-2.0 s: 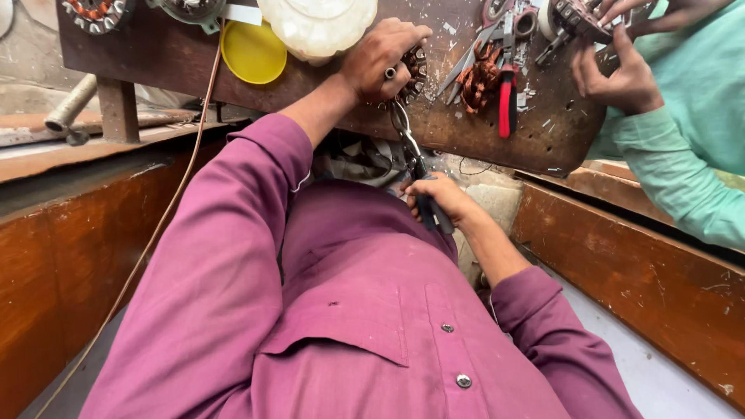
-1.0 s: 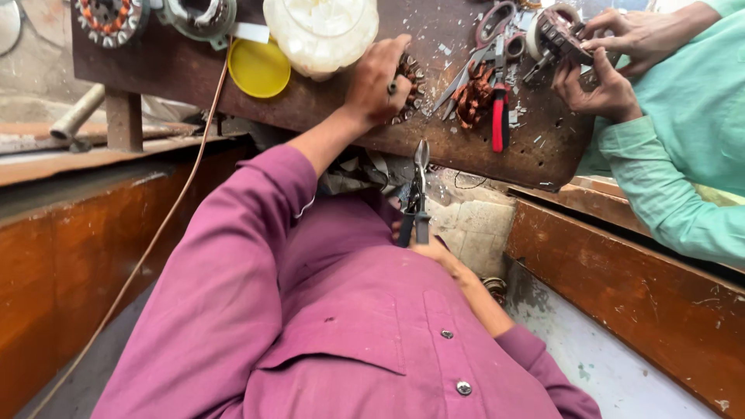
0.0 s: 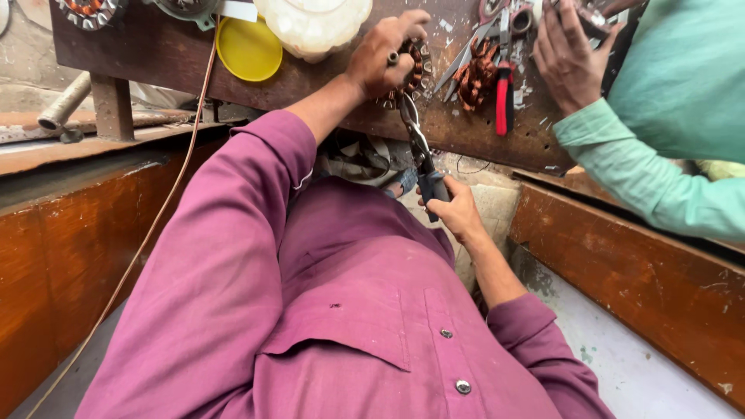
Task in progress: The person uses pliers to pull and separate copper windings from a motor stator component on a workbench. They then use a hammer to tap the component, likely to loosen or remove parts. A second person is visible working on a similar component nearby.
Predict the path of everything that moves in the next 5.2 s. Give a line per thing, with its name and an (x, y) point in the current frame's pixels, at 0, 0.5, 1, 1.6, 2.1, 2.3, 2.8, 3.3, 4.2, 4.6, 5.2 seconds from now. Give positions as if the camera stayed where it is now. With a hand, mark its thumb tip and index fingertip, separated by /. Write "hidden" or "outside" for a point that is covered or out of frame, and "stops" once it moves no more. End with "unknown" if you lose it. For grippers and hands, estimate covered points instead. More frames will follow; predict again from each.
copper-wound motor stator: (407, 70) (413, 72) (418, 77) (417, 76) (416, 76) (415, 75) (420, 80) (411, 86) (417, 73) (416, 76) (415, 69)
dark-handled metal snips: (423, 157) (414, 152) (428, 163) (430, 165) (430, 165) (427, 168) (437, 167) (415, 172) (421, 161) (419, 169) (424, 168)
left hand: (402, 58)/(422, 18) (409, 63)/(430, 17) (418, 76)/(441, 28) (413, 68)/(435, 20) (415, 64)/(437, 22) (411, 69)/(433, 22) (420, 72)/(439, 27) (410, 71)/(420, 14) (410, 64)/(430, 21) (409, 68)/(434, 21) (407, 60)/(429, 12)
right hand: (431, 202)/(424, 184) (411, 195)/(416, 196) (424, 200)/(426, 199) (436, 207)/(422, 201) (435, 210)/(420, 203) (432, 210)/(420, 204) (433, 203)/(434, 203) (423, 221)/(423, 212) (416, 199)/(411, 191) (418, 206)/(410, 191) (432, 214)/(407, 194)

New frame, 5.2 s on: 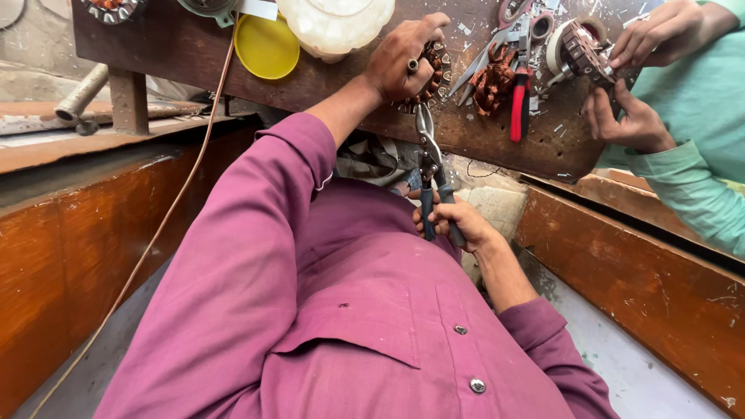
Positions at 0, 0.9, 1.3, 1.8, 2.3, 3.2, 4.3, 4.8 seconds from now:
copper-wound motor stator: (427, 72) (426, 73) (424, 70) (421, 76) (430, 75) (423, 88) (408, 107) (411, 108)
dark-handled metal snips: (432, 170) (433, 179) (430, 163) (421, 154) (435, 165) (428, 171) (418, 186) (412, 175)
left hand: (419, 63)/(443, 17) (416, 58)/(423, 4) (413, 62)/(444, 7) (425, 63)/(439, 30) (427, 70)/(452, 27) (428, 83)/(444, 51) (409, 100)/(417, 71) (409, 99)/(418, 74)
right hand: (438, 216)/(413, 195) (423, 211)/(417, 189) (432, 205)/(414, 187) (416, 195)/(414, 183) (440, 206)/(418, 190) (424, 204)/(418, 190) (416, 216)/(406, 201) (404, 204)/(408, 201)

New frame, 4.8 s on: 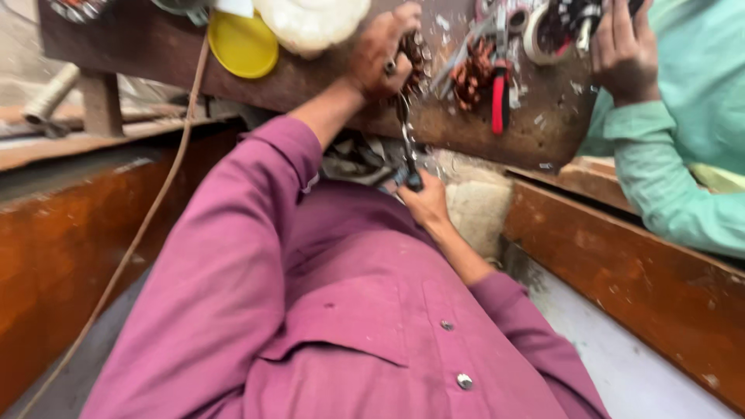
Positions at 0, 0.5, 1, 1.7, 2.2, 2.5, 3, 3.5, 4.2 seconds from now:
copper-wound motor stator: (406, 64) (408, 73) (406, 71) (400, 84) (397, 101) (401, 92) (409, 73) (409, 83) (403, 82)
dark-handled metal snips: (409, 151) (416, 161) (414, 171) (412, 168) (402, 169) (403, 174) (416, 169) (416, 166) (418, 173)
left hand: (404, 54)/(415, 19) (401, 63)/(420, 19) (397, 53)/(400, 1) (398, 71)/(421, 29) (397, 96)/(413, 55) (402, 85)/(418, 42) (401, 70)/(427, 23) (403, 76)/(427, 31) (402, 69)/(420, 20)
right hand: (401, 185)/(405, 182) (413, 194)/(402, 179) (410, 199)/(404, 186) (413, 200)/(398, 183) (393, 199)/(394, 195) (399, 203)/(393, 191) (421, 211)/(402, 197) (421, 202)/(404, 190) (419, 212)/(403, 194)

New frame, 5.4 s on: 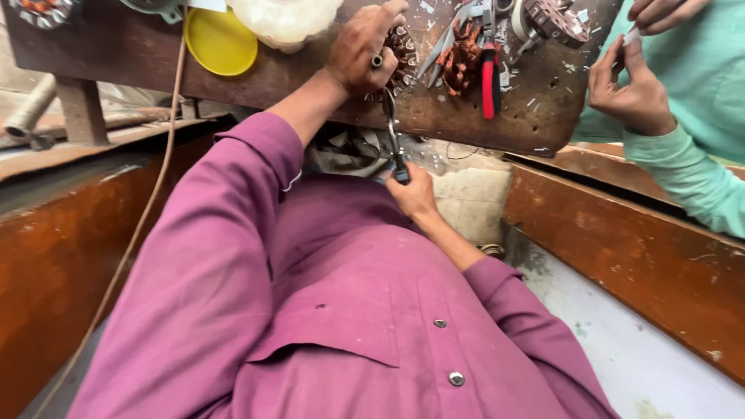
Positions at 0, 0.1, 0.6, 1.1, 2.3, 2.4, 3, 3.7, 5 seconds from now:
copper-wound motor stator: (393, 62) (392, 62) (390, 61) (393, 63) (369, 52) (369, 52) (369, 52) (400, 47) (400, 87)
dark-handled metal snips: (396, 145) (398, 155) (406, 153) (401, 141) (362, 146) (356, 161) hidden hidden hidden
red and black pliers: (490, 68) (490, 68) (490, 68) (490, 68) (490, 68) (490, 68) (490, 68) (500, 59) (467, 100)
left hand: (385, 52)/(404, 6) (385, 49)/(404, 2) (382, 54)/(401, 4) (382, 60)/(401, 14) (364, 171)/(349, 144) (365, 180)/(339, 154) (326, 180)/(302, 170) (382, 54)/(389, 33) (425, 52)/(409, 52)
right hand: (387, 176)/(394, 176) (392, 183)/(390, 179) (407, 185)/(395, 177) (399, 173)/(402, 170) (374, 175)/(374, 180) (377, 182)/(373, 186) (301, 125)/(297, 136) (499, 71)/(504, 64) (488, 127)/(474, 101)

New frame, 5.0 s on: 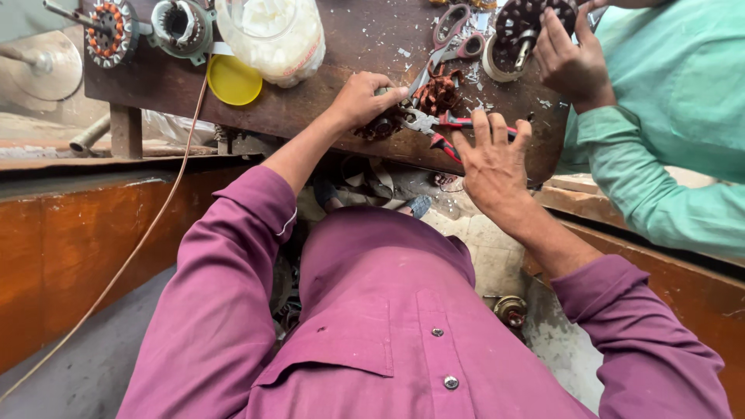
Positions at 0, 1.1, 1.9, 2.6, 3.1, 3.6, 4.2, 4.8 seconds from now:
red and black pliers: (448, 130) (470, 131) stops
left hand: (409, 90)/(399, 92) (411, 122)/(362, 97) (414, 212)/(403, 206) (415, 212)/(408, 208) stops
right hand: (472, 157)/(457, 133) (380, 183)/(373, 175) (341, 63)/(348, 49) (335, 71)/(342, 60) (337, 83)/(344, 71) (327, 69)/(336, 56) (337, 70)/(346, 64) (375, 89)/(380, 93)

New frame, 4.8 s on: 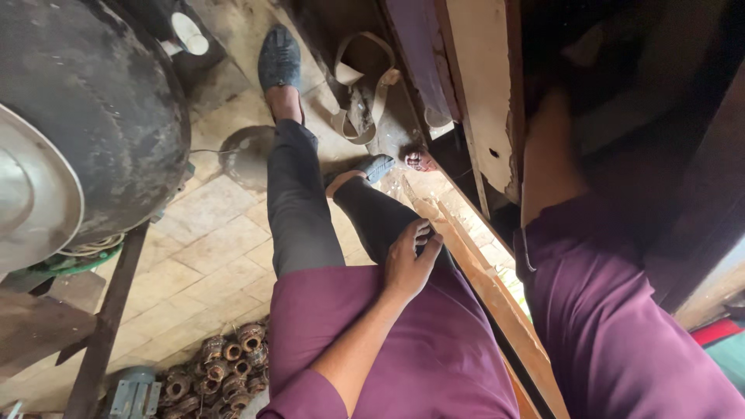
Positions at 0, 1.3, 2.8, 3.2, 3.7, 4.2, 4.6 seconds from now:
copper-wound motor stator: hidden outside outside outside (717, 166) (723, 193) (735, 198)
yellow-shafted screwdriver: hidden (502, 299) outside outside outside outside outside
left hand: (439, 237)/(427, 220) outside outside outside outside outside outside
right hand: (564, 49)/(544, 52) (486, 314)/(486, 264) unknown

